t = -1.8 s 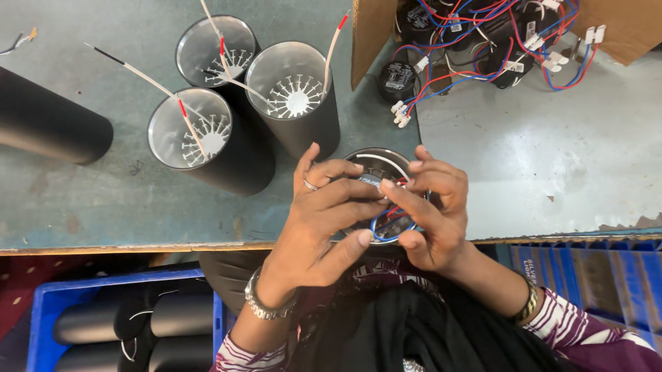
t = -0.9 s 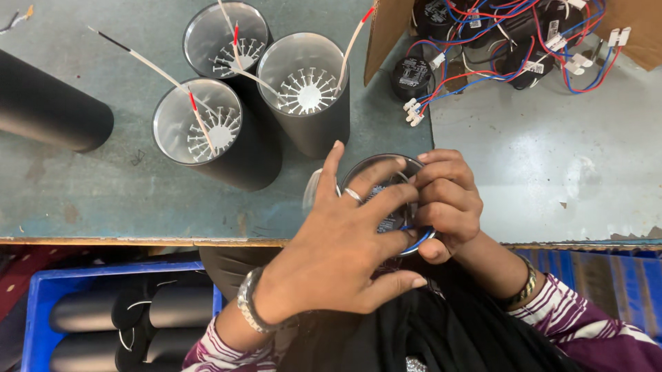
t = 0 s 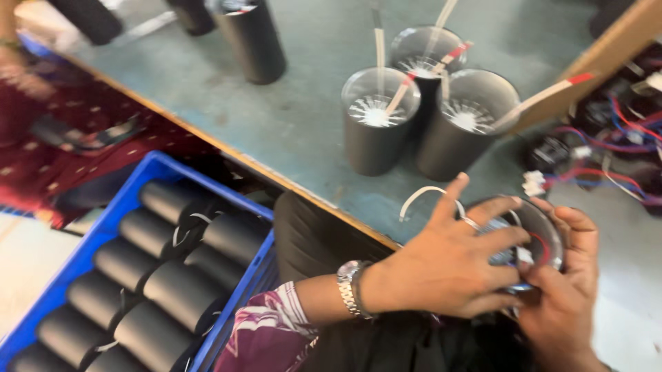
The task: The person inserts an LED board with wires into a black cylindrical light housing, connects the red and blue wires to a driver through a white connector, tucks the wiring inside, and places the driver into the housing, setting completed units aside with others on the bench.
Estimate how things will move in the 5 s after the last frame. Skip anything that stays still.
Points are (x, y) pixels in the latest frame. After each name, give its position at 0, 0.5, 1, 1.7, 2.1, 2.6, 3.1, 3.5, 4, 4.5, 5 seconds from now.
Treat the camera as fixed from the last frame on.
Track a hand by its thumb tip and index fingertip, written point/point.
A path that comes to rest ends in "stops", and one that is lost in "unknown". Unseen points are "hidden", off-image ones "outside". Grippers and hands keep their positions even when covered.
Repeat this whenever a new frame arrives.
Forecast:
black cylindrical light housing: (512, 246) (508, 234) (511, 235) (505, 250) (492, 237) (294, 165) (229, 68) stops
black cylindrical light housing: (378, 120) (378, 120) (378, 120) (378, 120) (378, 120) (378, 120) (379, 120) (417, 187) (481, 235) (542, 245) (542, 245)
round black driver with wires: (501, 240) (500, 235) (502, 231) (488, 233) (480, 234) (282, 161) (212, 46) stops
round black driver with wires: outside outside outside outside outside outside outside outside outside (645, 208) (619, 209)
round black driver with wires: outside outside outside outside outside outside outside outside outside (617, 243) (613, 245)
left hand: (514, 305)/(510, 275) (507, 301)/(512, 269) (511, 300)/(508, 269) (525, 295)/(500, 261) (506, 280)/(494, 258) (323, 177)/(286, 176) (341, 110)/(332, 67) (391, 181)/(394, 137) (445, 238)/(437, 180) (520, 268)/(531, 252) (521, 263)/(516, 255)
right hand: (528, 268)/(555, 216) (536, 258)/(485, 170) (536, 266)/(465, 175) (514, 264)/(453, 179) (507, 261)/(467, 169) (498, 229)/(495, 238) (468, 223)/(470, 228) (548, 196)/(536, 177) (532, 254)/(532, 237) (551, 250)/(549, 226) (551, 268)/(527, 248)

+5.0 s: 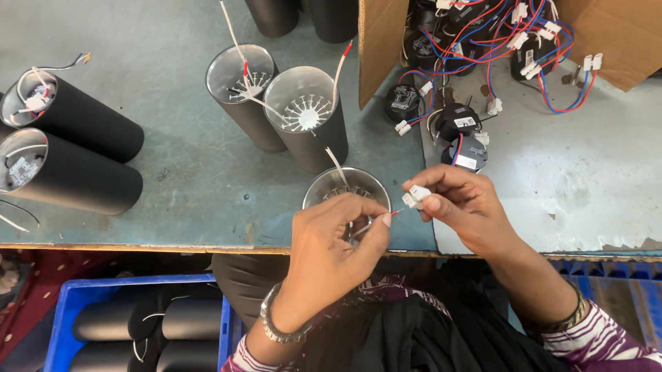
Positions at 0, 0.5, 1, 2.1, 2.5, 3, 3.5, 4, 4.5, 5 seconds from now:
round black driver with wires: (465, 155) (465, 155) (465, 155) (465, 155) (465, 155) (465, 155) (465, 155) (462, 161) (458, 160) (446, 156)
left hand: (386, 218)/(381, 214) (388, 227)/(383, 226) (391, 229)/(387, 227) (395, 181)/(399, 170) (395, 197)/(388, 199) (395, 210)/(392, 206) (395, 195)/(393, 192) (382, 166)/(379, 170) (365, 153)/(365, 158) (354, 158)/(357, 161)
right hand: (429, 200)/(411, 191) (409, 233)/(401, 213) (404, 228)/(397, 214) (429, 194)/(427, 174) (427, 195)/(428, 178) (424, 209)/(430, 171) (429, 198)/(434, 170) (472, 171)/(449, 149) (472, 183)/(470, 164) (440, 172)/(439, 138)

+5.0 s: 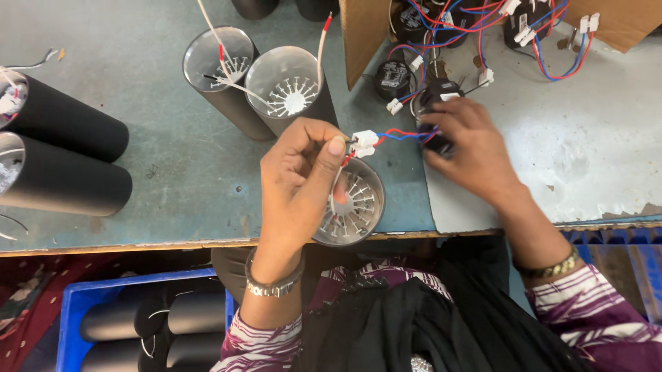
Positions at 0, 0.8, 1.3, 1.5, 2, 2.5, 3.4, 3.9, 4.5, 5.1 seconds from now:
round black driver with wires: (441, 96) (461, 101) (480, 109) (488, 101) (499, 222) (450, 260) hidden hidden (510, 128) (405, 192)
round black driver with wires: (440, 134) (478, 137) (578, 106) (495, 158) (526, 149) (464, 99) (504, 112) hidden hidden (490, 38)
left hand: (341, 143)/(345, 146) (346, 171)/(345, 157) (348, 180)/(370, 160) (353, 175)/(379, 158) (380, 175)/(392, 148) (377, 162)/(389, 132) (364, 159)/(379, 150) (383, 166)/(375, 144) (371, 220)/(372, 179) (358, 207)/(357, 181)
right hand: (434, 152)/(431, 117) (497, 118)/(488, 108) (598, 121)/(572, 101) (526, 153)/(499, 139) (573, 135)/(548, 133) (465, 105)/(477, 95) (587, 127)/(599, 102) (571, 159)/(582, 136) (504, 184)/(573, 88) (420, 228)/(395, 167)

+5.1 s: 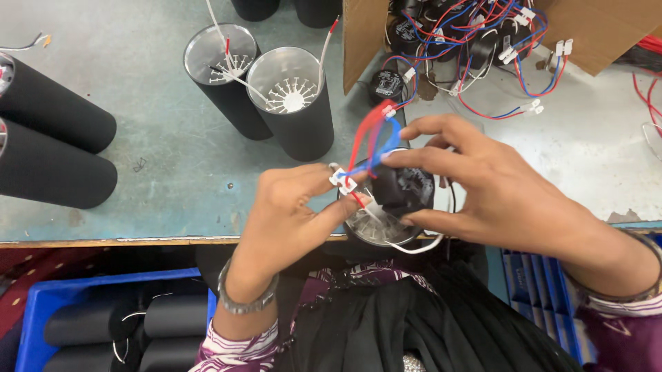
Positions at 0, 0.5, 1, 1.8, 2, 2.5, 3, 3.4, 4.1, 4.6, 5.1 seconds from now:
black cylindrical light housing: (383, 207) (383, 207) (383, 207) (383, 207) (383, 207) (383, 207) (383, 207) (385, 213) (374, 223) (370, 207) (370, 210)
round black driver with wires: (403, 186) (386, 206) (387, 208) (397, 204) (395, 207) (398, 212) (385, 215) stops
left hand: (355, 201)/(355, 176) (344, 201)/(336, 189) (374, 206)/(366, 184) (408, 209)/(372, 141) (401, 219)/(366, 165) (402, 252)/(375, 200) (380, 190)/(314, 149) (395, 227)/(367, 198) (364, 239)/(350, 207) (381, 240)/(359, 210) (388, 246)/(360, 226)
right hand: (415, 224)/(392, 162) (409, 221)/(363, 182) (396, 192)/(380, 189) (411, 199)/(381, 188) (410, 225)/(386, 216) (402, 199)/(387, 182) (379, 202)/(361, 183) (384, 179)/(364, 172) (361, 193)/(352, 188) (352, 190)/(345, 174) (357, 202)/(352, 200)

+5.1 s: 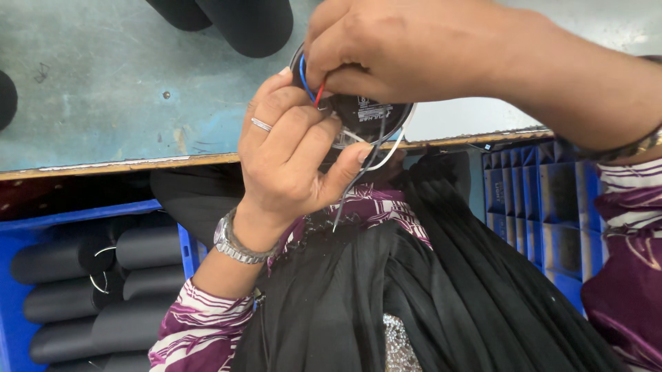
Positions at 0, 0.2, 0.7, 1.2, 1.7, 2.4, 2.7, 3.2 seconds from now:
black cylindrical light housing: (350, 93) (348, 92) (348, 96) (351, 95) (363, 103) (354, 94) (356, 95) (301, 100)
round black driver with wires: (367, 106) (367, 106) (367, 106) (367, 106) (367, 106) (372, 102) (374, 100) (320, 98)
left hand: (373, 142)/(337, 118) (373, 143)/(330, 127) (376, 140)/(332, 119) (387, 155)/(333, 123) (384, 177)/(332, 137) (386, 166)/(351, 113) (389, 150)/(339, 125) (334, 139)/(282, 136)
right hand: (332, 86)/(325, 84) (357, 110)/(366, 97) (331, 97)/(331, 63) (353, 86)/(328, 77) (368, 32)/(326, 43) (378, 95)/(348, 78) (384, 57)/(318, 54) (438, 17)/(383, 14)

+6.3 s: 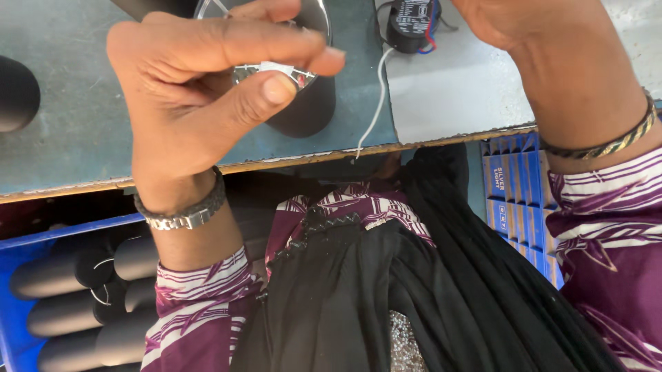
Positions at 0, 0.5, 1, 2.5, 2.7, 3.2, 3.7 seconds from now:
round black driver with wires: hidden (395, 36) (384, 43) (384, 23) stops
left hand: (300, 70)/(308, 34) (303, 36)/(308, 29) (323, 26)/(317, 35) (320, 42)/(323, 45) (326, 42)/(318, 50) (332, 47)/(320, 53) (331, 45)/(322, 45)

